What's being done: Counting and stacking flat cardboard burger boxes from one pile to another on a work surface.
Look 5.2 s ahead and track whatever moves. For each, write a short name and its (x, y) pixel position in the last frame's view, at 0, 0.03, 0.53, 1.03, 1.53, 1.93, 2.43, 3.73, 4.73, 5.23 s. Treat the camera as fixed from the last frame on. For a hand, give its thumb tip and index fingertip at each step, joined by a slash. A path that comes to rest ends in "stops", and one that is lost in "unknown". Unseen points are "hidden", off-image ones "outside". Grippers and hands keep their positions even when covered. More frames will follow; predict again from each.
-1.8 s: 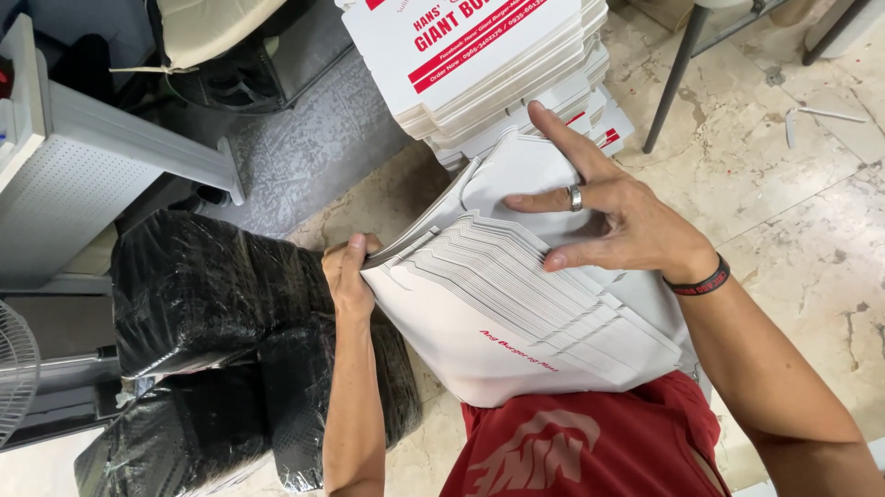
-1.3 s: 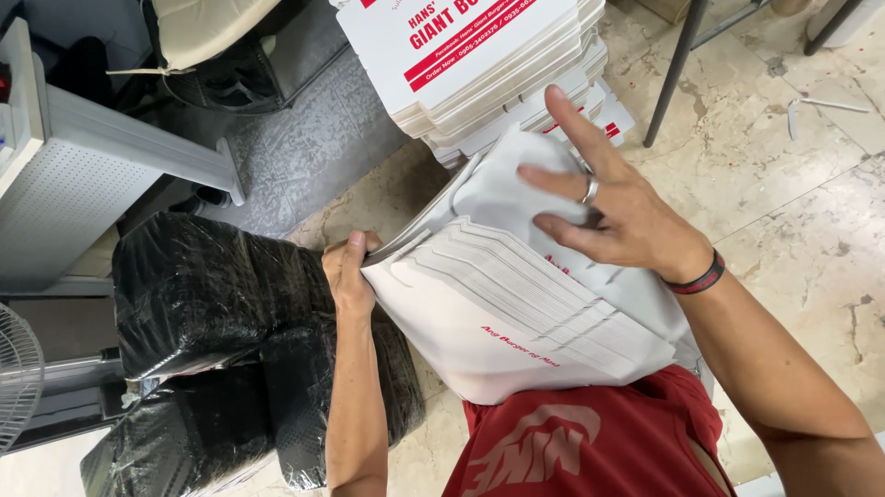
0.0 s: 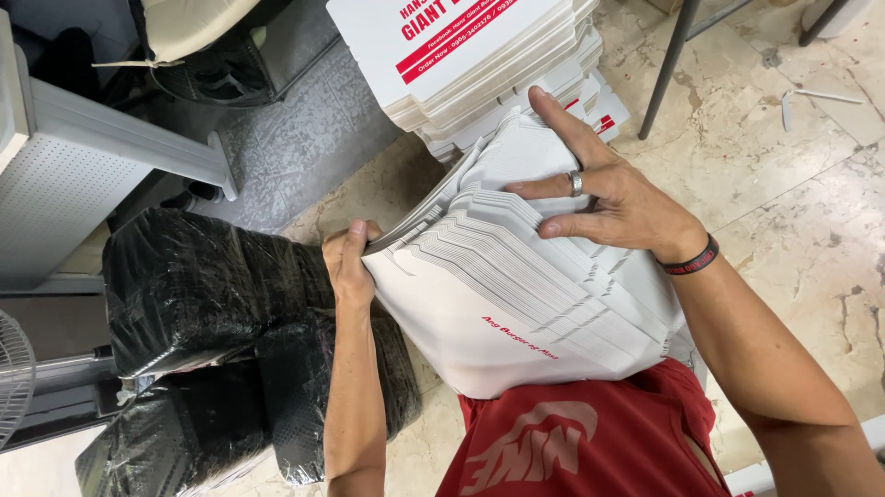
left hand: (357, 223)/(378, 258) (357, 224)/(378, 257) (358, 224)/(380, 254) (358, 225)/(383, 250) (358, 225)/(385, 247) (359, 226)/(384, 254) (362, 225)/(389, 242) (360, 229)/(387, 252) stops
right hand: (542, 232)/(513, 189) (542, 233)/(513, 189) (541, 205)/(499, 197) (536, 250)/(505, 198) (532, 230)/(510, 196) (536, 249)/(510, 201) (538, 218)/(506, 202) (537, 245)/(512, 201) (522, 248)/(504, 216) (521, 284)/(496, 221)

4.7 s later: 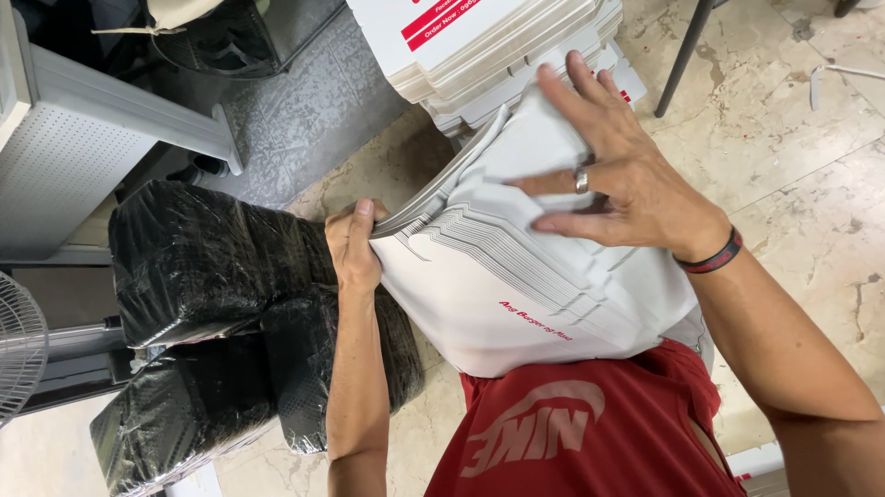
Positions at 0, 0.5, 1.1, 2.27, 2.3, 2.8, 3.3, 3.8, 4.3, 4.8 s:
bundle of flat white burger boxes: (502, 235) (500, 236) (505, 235) (504, 233) (504, 235) (504, 236) (505, 236) (508, 253) (495, 254) (481, 257)
left hand: (364, 205)/(391, 231) (365, 205)/(394, 230) (368, 204)/(397, 228) (370, 204)/(397, 233) (371, 204)/(398, 233) (373, 205)/(399, 225) (376, 202)/(402, 224) (484, 108)/(484, 145) (543, 177)/(541, 156) (339, 250)/(357, 274)
right hand: (531, 224)/(513, 189) (529, 261)/(504, 194) (536, 246)/(512, 195) (525, 241)/(512, 188) (526, 241)/(516, 181) (516, 270)/(487, 212) (487, 234)/(496, 220) (578, 190)/(585, 142) (618, 181)/(661, 135) (690, 124)/(688, 155)

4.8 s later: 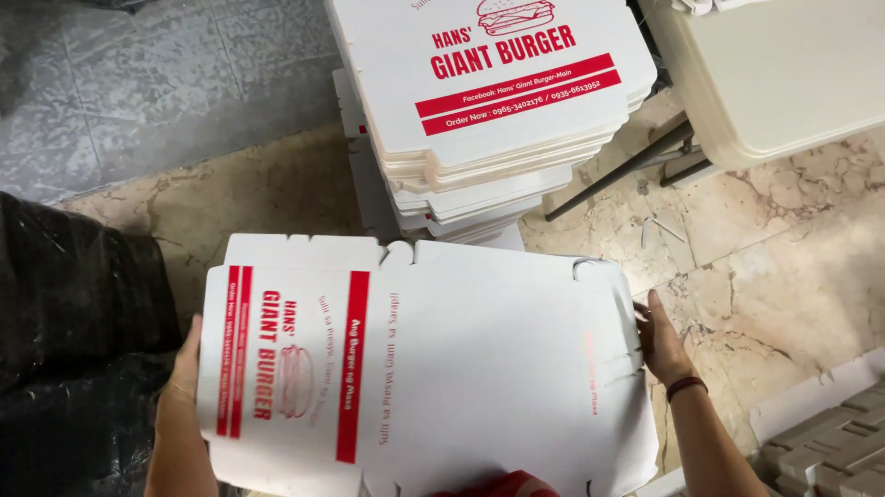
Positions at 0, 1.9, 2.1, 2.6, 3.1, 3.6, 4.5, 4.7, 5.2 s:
bundle of flat white burger boxes: (422, 366) (541, 303) (552, 289) outside outside outside outside outside outside
left hand: (203, 314)/(225, 350) (267, 337)/(281, 332) (269, 319)/(267, 324) unknown

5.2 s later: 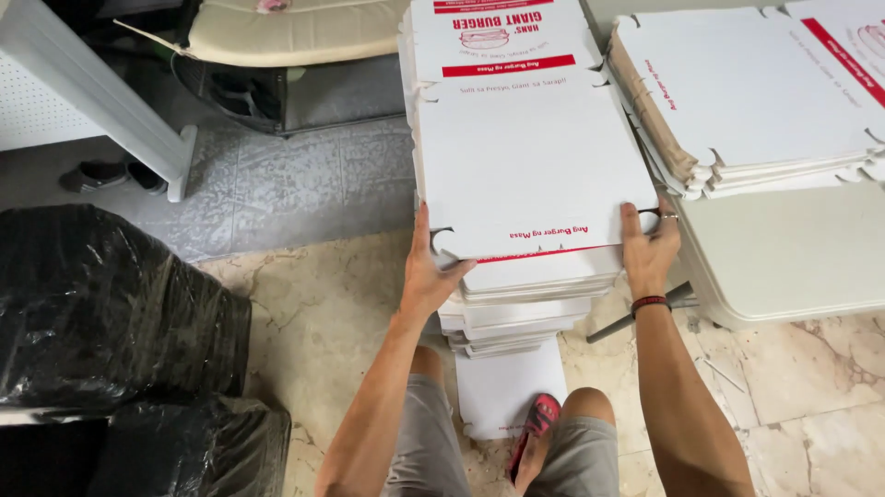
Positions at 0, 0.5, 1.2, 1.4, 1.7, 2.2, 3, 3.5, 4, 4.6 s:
bundle of flat white burger boxes: (519, 110) (515, 114) (507, 115) (511, 128) (512, 128) (508, 136) stops
bundle of flat white burger boxes: (781, 76) (781, 76) (781, 76) (781, 76) (781, 76) (781, 76) outside outside outside (852, 397)
left hand: (475, 259)/(421, 197) (480, 259)/(421, 203) (478, 264)/(424, 206) (481, 263)/(426, 207) (473, 262)/(420, 204) (684, 182)/(715, 135) (704, 137)/(703, 123) outside outside (872, 188)/(849, 121)
right hand: (626, 196)/(654, 189) (625, 194)/(653, 184) (625, 200)/(647, 193) (626, 202)/(647, 192) (647, 204)/(660, 196) (611, 393)/(627, 392) (608, 381)/(620, 378) (838, 287)/(861, 237) (826, 401)/(838, 390) outside

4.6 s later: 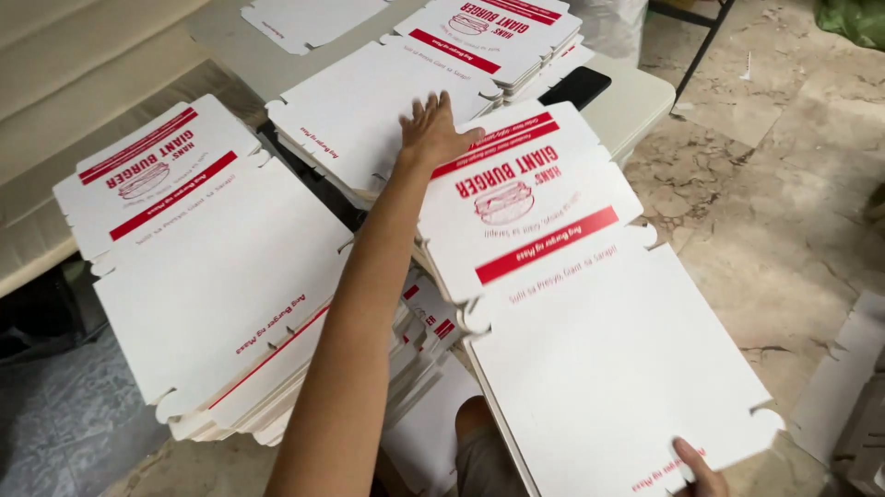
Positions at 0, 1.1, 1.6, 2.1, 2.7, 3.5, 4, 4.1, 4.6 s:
bundle of flat white burger boxes: (574, 297) (529, 465) outside outside outside outside outside outside outside
left hand: (485, 137)/(445, 98) outside outside outside outside outside outside outside/(246, 469) outside
right hand: (678, 440)/(683, 419) outside outside outside (432, 496)/(470, 483) (395, 408)/(418, 396) (363, 415)/(401, 401) (327, 454)/(379, 431) outside

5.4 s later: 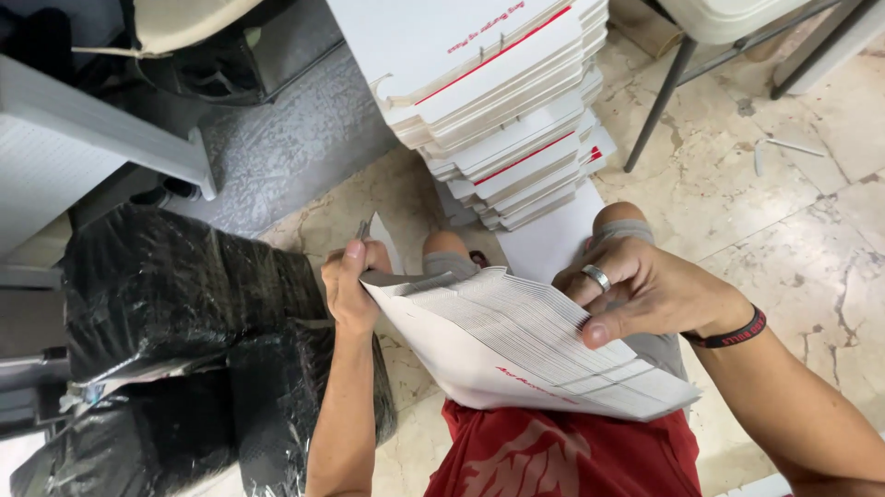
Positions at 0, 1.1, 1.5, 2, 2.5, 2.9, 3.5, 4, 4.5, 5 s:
bundle of flat white burger boxes: (477, 331) (476, 326) (483, 326) (481, 327) (488, 313) (515, 287) (513, 299) (504, 299) stops
left hand: (358, 245)/(370, 291) (339, 261)/(372, 302) (346, 261)/(366, 303) (336, 265)/(372, 305) (354, 245)/(383, 284) (390, 203)/(405, 241) (371, 233)/(398, 275) (366, 236)/(391, 278) (365, 241)/(390, 284) (363, 243)/(389, 287)
right hand: (584, 343)/(589, 338) (565, 289)/(528, 266) (571, 341)/(530, 292) (555, 334)/(521, 285) (558, 264)/(524, 220) (580, 273)/(557, 226) (589, 301)/(554, 251) (577, 259)/(556, 216) (571, 322)/(542, 263) (573, 312)/(547, 265)

